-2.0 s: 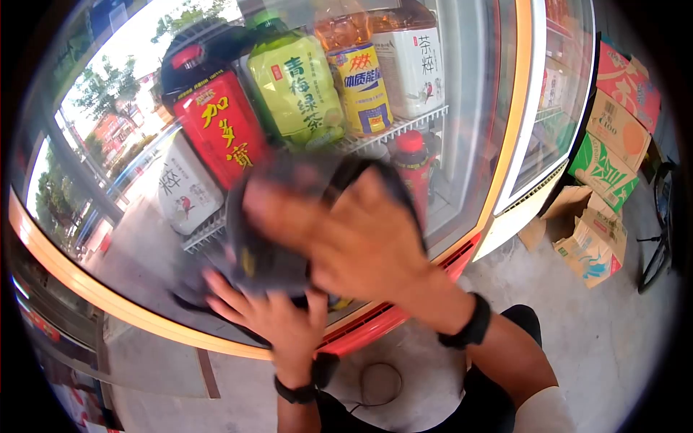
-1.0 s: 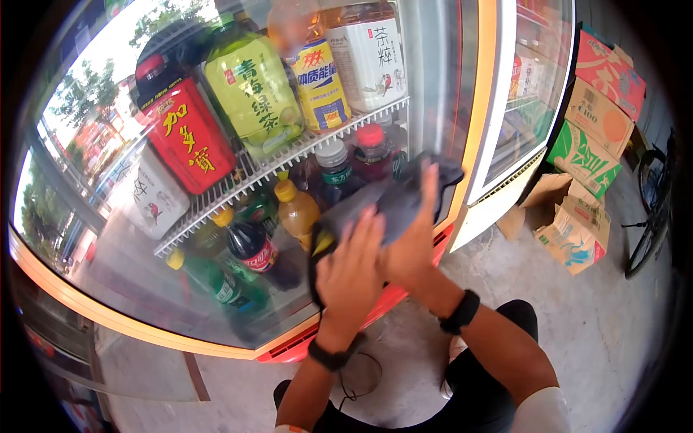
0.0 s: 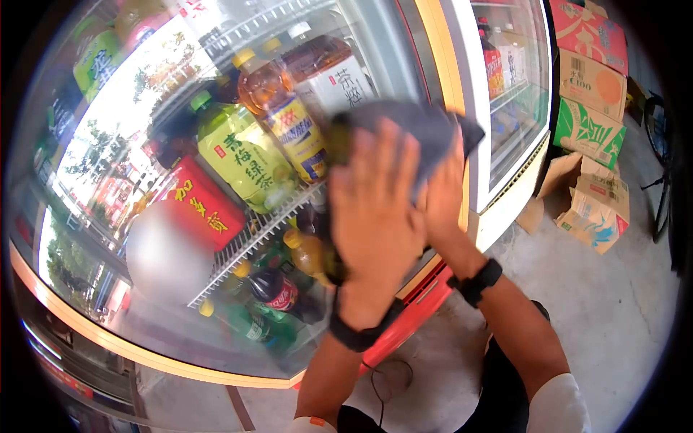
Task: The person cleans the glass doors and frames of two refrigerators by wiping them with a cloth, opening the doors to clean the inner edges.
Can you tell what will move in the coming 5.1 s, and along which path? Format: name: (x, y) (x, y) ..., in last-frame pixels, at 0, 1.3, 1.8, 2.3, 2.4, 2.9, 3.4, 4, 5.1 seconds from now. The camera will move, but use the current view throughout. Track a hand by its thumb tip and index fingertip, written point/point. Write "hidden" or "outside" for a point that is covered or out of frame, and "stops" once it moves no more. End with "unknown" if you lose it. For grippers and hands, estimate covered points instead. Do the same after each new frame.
gray and yellow cleaning cloth: (398, 157) (251, 294) (156, 329) (168, 298) (106, 247) (295, 236) (389, 129) (115, 296) (290, 325)
left hand: (409, 201)/(410, 138) (255, 327)/(233, 301) (195, 344)/(167, 330) (192, 328)/(147, 295) (126, 279)/(79, 242) (299, 292)/(273, 245) (398, 169)/(408, 104) (144, 319)/(105, 296) (300, 342)/(280, 329)
right hand: (412, 173)/(436, 133) (280, 285)/(261, 229) (166, 336)/(115, 329) (188, 310)/(145, 262) (108, 254)/(67, 199) (314, 216)/(313, 146) (419, 124)/(433, 86) (130, 296)/(77, 248) (299, 331)/(281, 308)

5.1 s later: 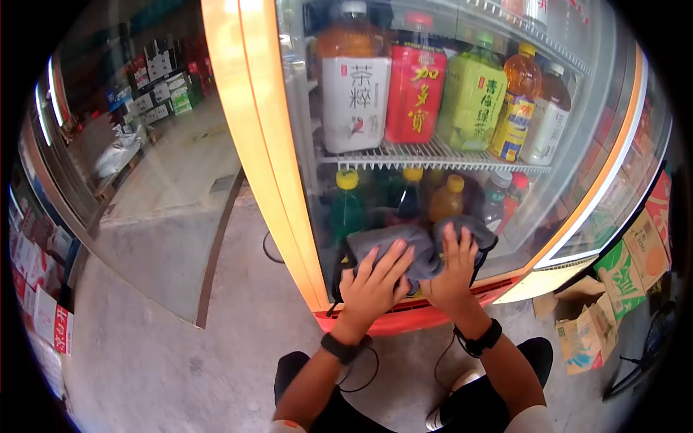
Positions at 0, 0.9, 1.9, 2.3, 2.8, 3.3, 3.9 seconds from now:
gray and yellow cleaning cloth: (417, 251) (401, 280) (392, 283) (391, 275) (392, 284) (388, 283) (400, 283)
left hand: (402, 273)/(401, 249) (392, 298)/(393, 286) (401, 295)/(393, 278) (402, 301)/(385, 277) (401, 304)/(389, 281) (395, 300)/(384, 280) (403, 299)/(394, 287)
right hand: (421, 262)/(432, 230) (418, 297)/(410, 275) (404, 301)/(401, 276) (408, 295)/(403, 269) (404, 301)/(400, 273) (402, 307)/(399, 277) (418, 289)/(417, 252)

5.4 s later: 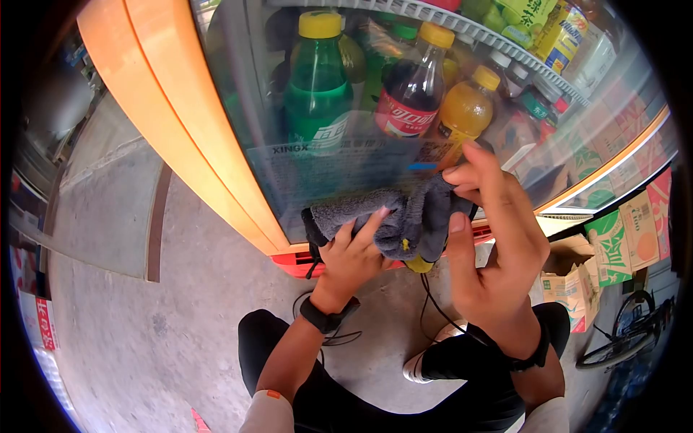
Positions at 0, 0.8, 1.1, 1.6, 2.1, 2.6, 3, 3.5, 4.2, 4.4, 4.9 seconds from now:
gray and yellow cleaning cloth: (398, 220) (402, 219) (400, 218) (394, 217) (377, 189) (364, 195) (374, 198) (364, 203) (406, 187) (390, 204) (370, 213)
left hand: (397, 236)/(384, 222) (396, 238)/(388, 221) (395, 237)/(387, 222) (393, 243)/(375, 218) (377, 234)/(363, 205) (372, 236)/(363, 209) (382, 238)/(372, 210) (382, 237)/(372, 211) (392, 229)/(403, 211) (390, 233)/(394, 220) (373, 243)/(369, 225)
right hand: (470, 215)/(470, 146) (467, 222)/(466, 149) (467, 220)/(463, 150) (462, 228)/(467, 155) (448, 238)/(490, 163) (438, 251)/(495, 161) (441, 248)/(496, 155) (439, 248)/(481, 162) (444, 223)/(441, 169) (410, 230)/(412, 192) (402, 235)/(390, 193)

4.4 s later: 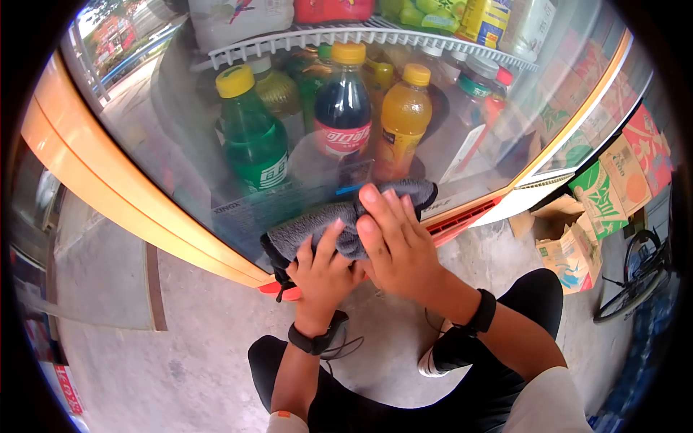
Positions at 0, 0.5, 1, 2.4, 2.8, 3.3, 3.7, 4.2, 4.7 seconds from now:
gray and yellow cleaning cloth: (344, 222) (327, 234) (319, 237) hidden hidden hidden hidden hidden hidden
left hand: (356, 246)/(355, 234) (343, 258)/(333, 243) (335, 273)/(320, 239) unknown
right hand: (363, 243)/(353, 209) (355, 249)/(330, 217) (349, 266)/(320, 231) unknown

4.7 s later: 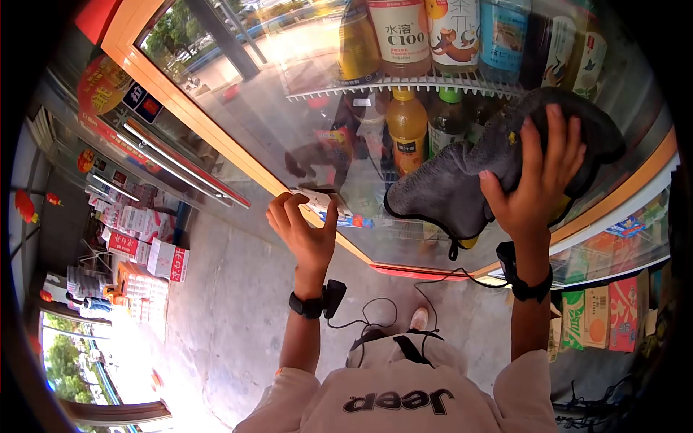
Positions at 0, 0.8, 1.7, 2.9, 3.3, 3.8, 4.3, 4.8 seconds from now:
gray and yellow cleaning cloth: (498, 168) (492, 162) (494, 161) (441, 197) (444, 203) (447, 203) (422, 225) (358, 246)
left hand: (333, 202)/(308, 197) (318, 215)/(307, 209) (338, 205)/(311, 183) (318, 184)/(253, 171) (313, 180)/(256, 171) (320, 185)/(259, 172) stops
right hand: (481, 163)/(512, 114) (482, 168)/(518, 115) (480, 179)/(520, 123) (460, 183)/(518, 170) (453, 191)/(506, 176) (455, 192)/(511, 178) (456, 220)/(462, 205) (342, 209)/(368, 231)

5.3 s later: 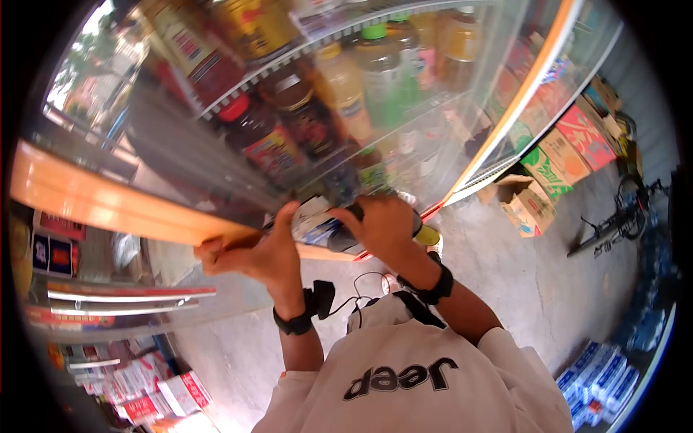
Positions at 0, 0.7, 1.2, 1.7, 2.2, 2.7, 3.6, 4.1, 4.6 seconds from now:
gray and yellow cleaning cloth: (379, 227) (384, 233) (376, 235) (378, 251) (367, 259) (364, 254) (359, 279) (361, 277) (400, 270)
left hand: (278, 200)/(219, 235) (272, 203)/(219, 234) (273, 203)/(219, 235) (311, 238)/(253, 234) (310, 240)/(265, 236) (314, 236)/(268, 231) (357, 290)/(335, 269) (349, 281)/(338, 277) (372, 270)/(366, 259)
right hand: (332, 212)/(365, 215) (335, 207)/(365, 215) (339, 211)/(367, 218) (358, 219)/(380, 232) (351, 225)/(374, 238) (344, 225)/(368, 234) (343, 262)/(355, 256) (363, 285)/(358, 263) (423, 265)/(426, 256)

